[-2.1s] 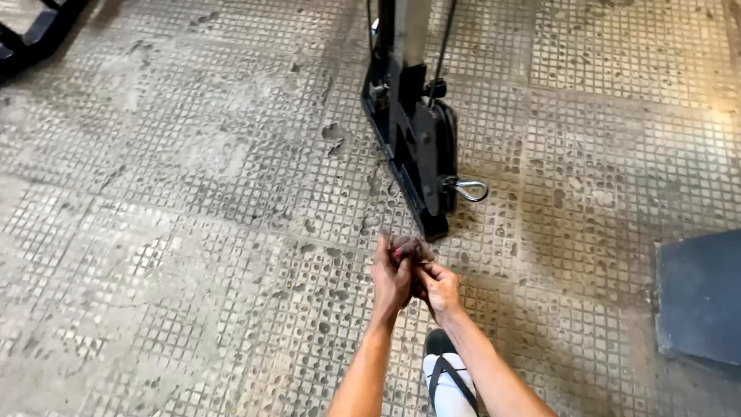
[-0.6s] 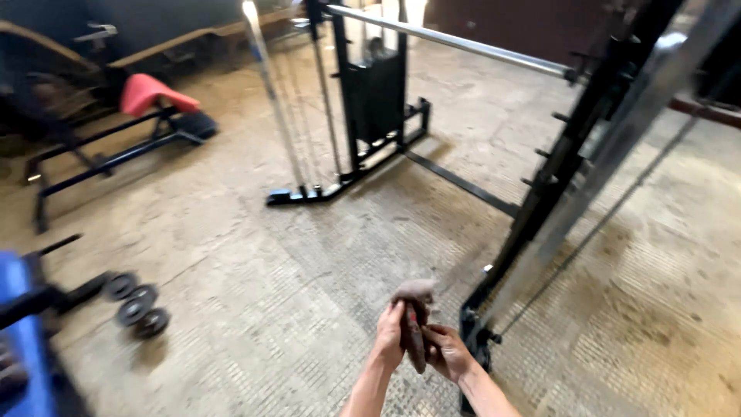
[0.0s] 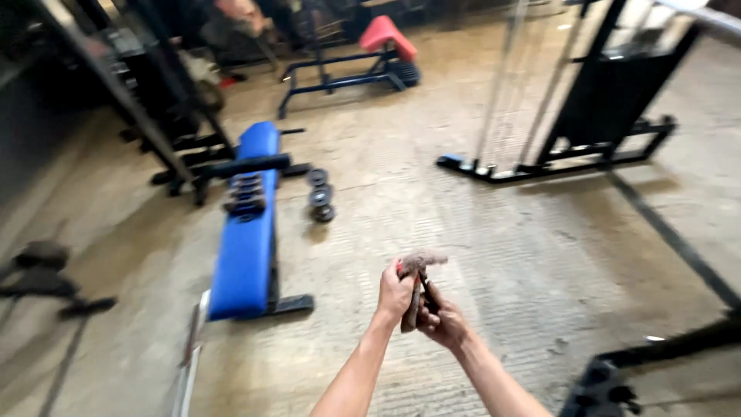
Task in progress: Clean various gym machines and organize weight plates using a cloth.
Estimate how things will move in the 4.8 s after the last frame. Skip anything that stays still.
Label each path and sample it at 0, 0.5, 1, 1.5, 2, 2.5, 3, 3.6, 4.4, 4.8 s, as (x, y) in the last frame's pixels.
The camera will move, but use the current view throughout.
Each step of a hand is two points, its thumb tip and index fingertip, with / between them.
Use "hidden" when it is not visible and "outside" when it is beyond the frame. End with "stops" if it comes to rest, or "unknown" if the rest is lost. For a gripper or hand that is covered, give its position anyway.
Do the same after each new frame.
grey-brown cloth with red patch: (415, 280) (304, 285) (243, 259) (212, 277) (189, 260) (190, 261) (201, 280) (195, 254) (153, 305) (78, 308)
dark metal carabiner: (427, 292) (340, 272) (263, 255) (227, 255) (173, 238) hidden hidden (199, 240) hidden hidden
left hand: (416, 270)/(418, 264) (303, 268)/(306, 267) (240, 246)/(240, 240) (214, 249)/(216, 258) (170, 245)/(170, 256) (176, 243)/(185, 259) (210, 266)/(211, 270) (185, 238)/(181, 245) (140, 282)/(134, 286) (46, 290)/(42, 303)
right hand: (433, 283)/(423, 301) (320, 282)/(323, 305) (265, 241)/(264, 254) (213, 240)/(223, 250) (179, 243)/(180, 253) (193, 253)/(202, 263) (207, 260)/(209, 265) (201, 245)/(206, 252) (145, 300)/(150, 304) (69, 301)/(78, 311)

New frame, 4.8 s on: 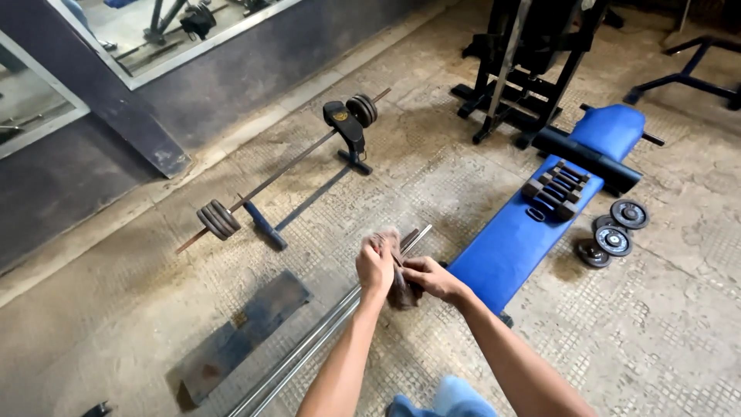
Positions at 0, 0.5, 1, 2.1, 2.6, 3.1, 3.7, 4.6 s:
grey-brown cloth with red patch: (397, 272) (390, 197) (382, 129) (404, 78) (463, 45) (475, 36) (504, 10) (522, 34)
dark metal carabiner: hidden (397, 186) (391, 131) hidden hidden (498, 30) hidden hidden
left hand: (389, 240)/(378, 243) (391, 178)/(393, 177) (385, 112)/(388, 105) (412, 59)/(411, 64) (475, 29)/(471, 33) (488, 17)/(491, 29) outside/(520, 6) (548, 17)/(545, 24)
right hand: (400, 270)/(398, 281) (397, 182)/(392, 194) (391, 134)/(387, 145) (408, 67)/(402, 74) (464, 40)/(459, 44) (493, 34)/(487, 39) (518, 19)/(513, 22) (521, 34)/(515, 38)

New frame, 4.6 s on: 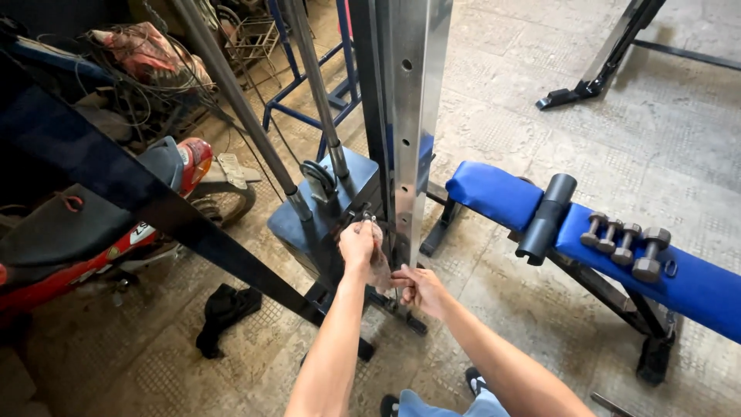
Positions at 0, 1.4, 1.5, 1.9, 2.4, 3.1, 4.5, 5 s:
grey-brown cloth with red patch: (377, 262) (448, 286) (471, 299) (666, 356) outside outside outside outside
left hand: (368, 220)/(367, 226) (448, 279)/(443, 257) (468, 286)/(470, 266) (666, 343)/(669, 322) outside outside outside outside
right hand: (405, 265)/(393, 274) (456, 297)/(450, 294) (481, 305)/(473, 298) (702, 380)/(696, 362) outside outside outside outside

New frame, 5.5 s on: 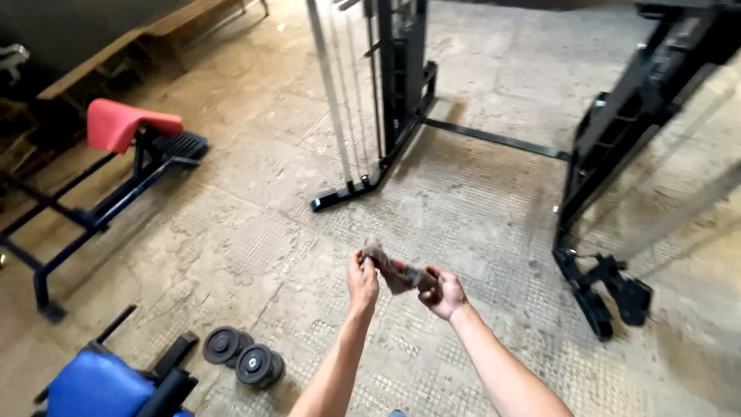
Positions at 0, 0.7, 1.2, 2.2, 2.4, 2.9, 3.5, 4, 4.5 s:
grey-brown cloth with red patch: (396, 271) (294, 200) (247, 154) (264, 86) (268, 77) (332, 39) (398, 21) (424, 33) (417, 57)
left hand: (369, 256)/(368, 248) (271, 195)/(270, 192) (222, 147)/(223, 145) (259, 72)/(263, 79) (266, 63)/(266, 64) (335, 31)/(336, 31) (404, 16)/(406, 18) (427, 29)/(435, 32) (421, 54)/(427, 58)
right hand: (435, 265)/(430, 270) (324, 186)/(320, 191) (275, 145)/(272, 148) (277, 80)/(273, 82) (281, 73)/(275, 76) (343, 36)/(339, 36) (418, 38)/(414, 39) (421, 69)/(420, 71) (414, 84)/(410, 85)

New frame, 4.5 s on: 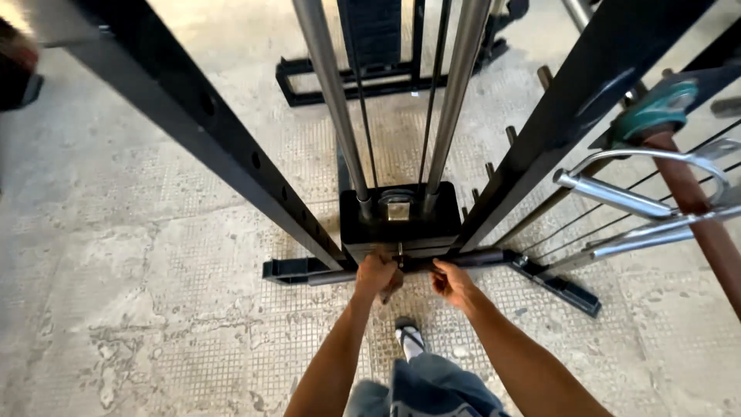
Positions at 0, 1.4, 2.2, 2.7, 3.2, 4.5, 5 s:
grey-brown cloth with red patch: (390, 279) (424, 313) (544, 411) outside outside outside outside
short black straight bar cable attachment: (402, 265) (444, 309) outside outside outside outside outside
left hand: (393, 263)/(387, 257) (434, 285)/(432, 281) (555, 383)/(557, 388) outside outside outside outside
right hand: (435, 259)/(436, 269) (454, 298)/(451, 307) outside outside outside outside outside

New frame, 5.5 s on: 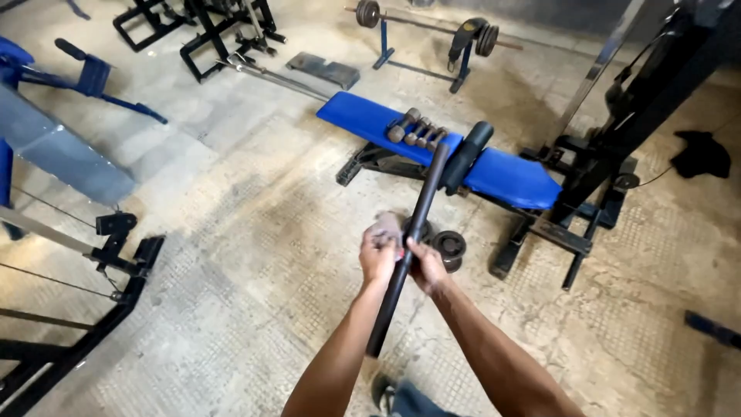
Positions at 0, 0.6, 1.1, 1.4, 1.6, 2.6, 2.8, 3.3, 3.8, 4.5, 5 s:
grey-brown cloth with red patch: (387, 234) (327, 179) (280, 132) (253, 103) (242, 90) (245, 37) (259, 43) (264, 29) (280, 13) (287, 3) (299, 21)
short black straight bar cable attachment: (410, 243) (344, 175) (302, 130) (265, 105) (260, 89) (254, 50) (266, 54) (268, 39) (276, 32) (280, 34) (286, 37)
left hand: (392, 239)/(379, 226) (339, 189)/(332, 179) (290, 141)/(285, 136) (264, 109)/(260, 109) (248, 94)/(239, 91) (250, 20)/(244, 24) (265, 33)/(261, 32) (268, 14)/(273, 20) (288, 2)/(288, 4) outside (306, 13)/(305, 13)
right hand: (410, 238)/(405, 245) (349, 163)/(337, 169) (306, 115)/(297, 124) (265, 93)/(255, 100) (260, 81)/(256, 88) (254, 50)/(254, 57) (265, 49)/(263, 56) (270, 28)/(259, 37) (283, 26)/(272, 34) (289, 29)/(275, 40) (296, 29)/(280, 38)

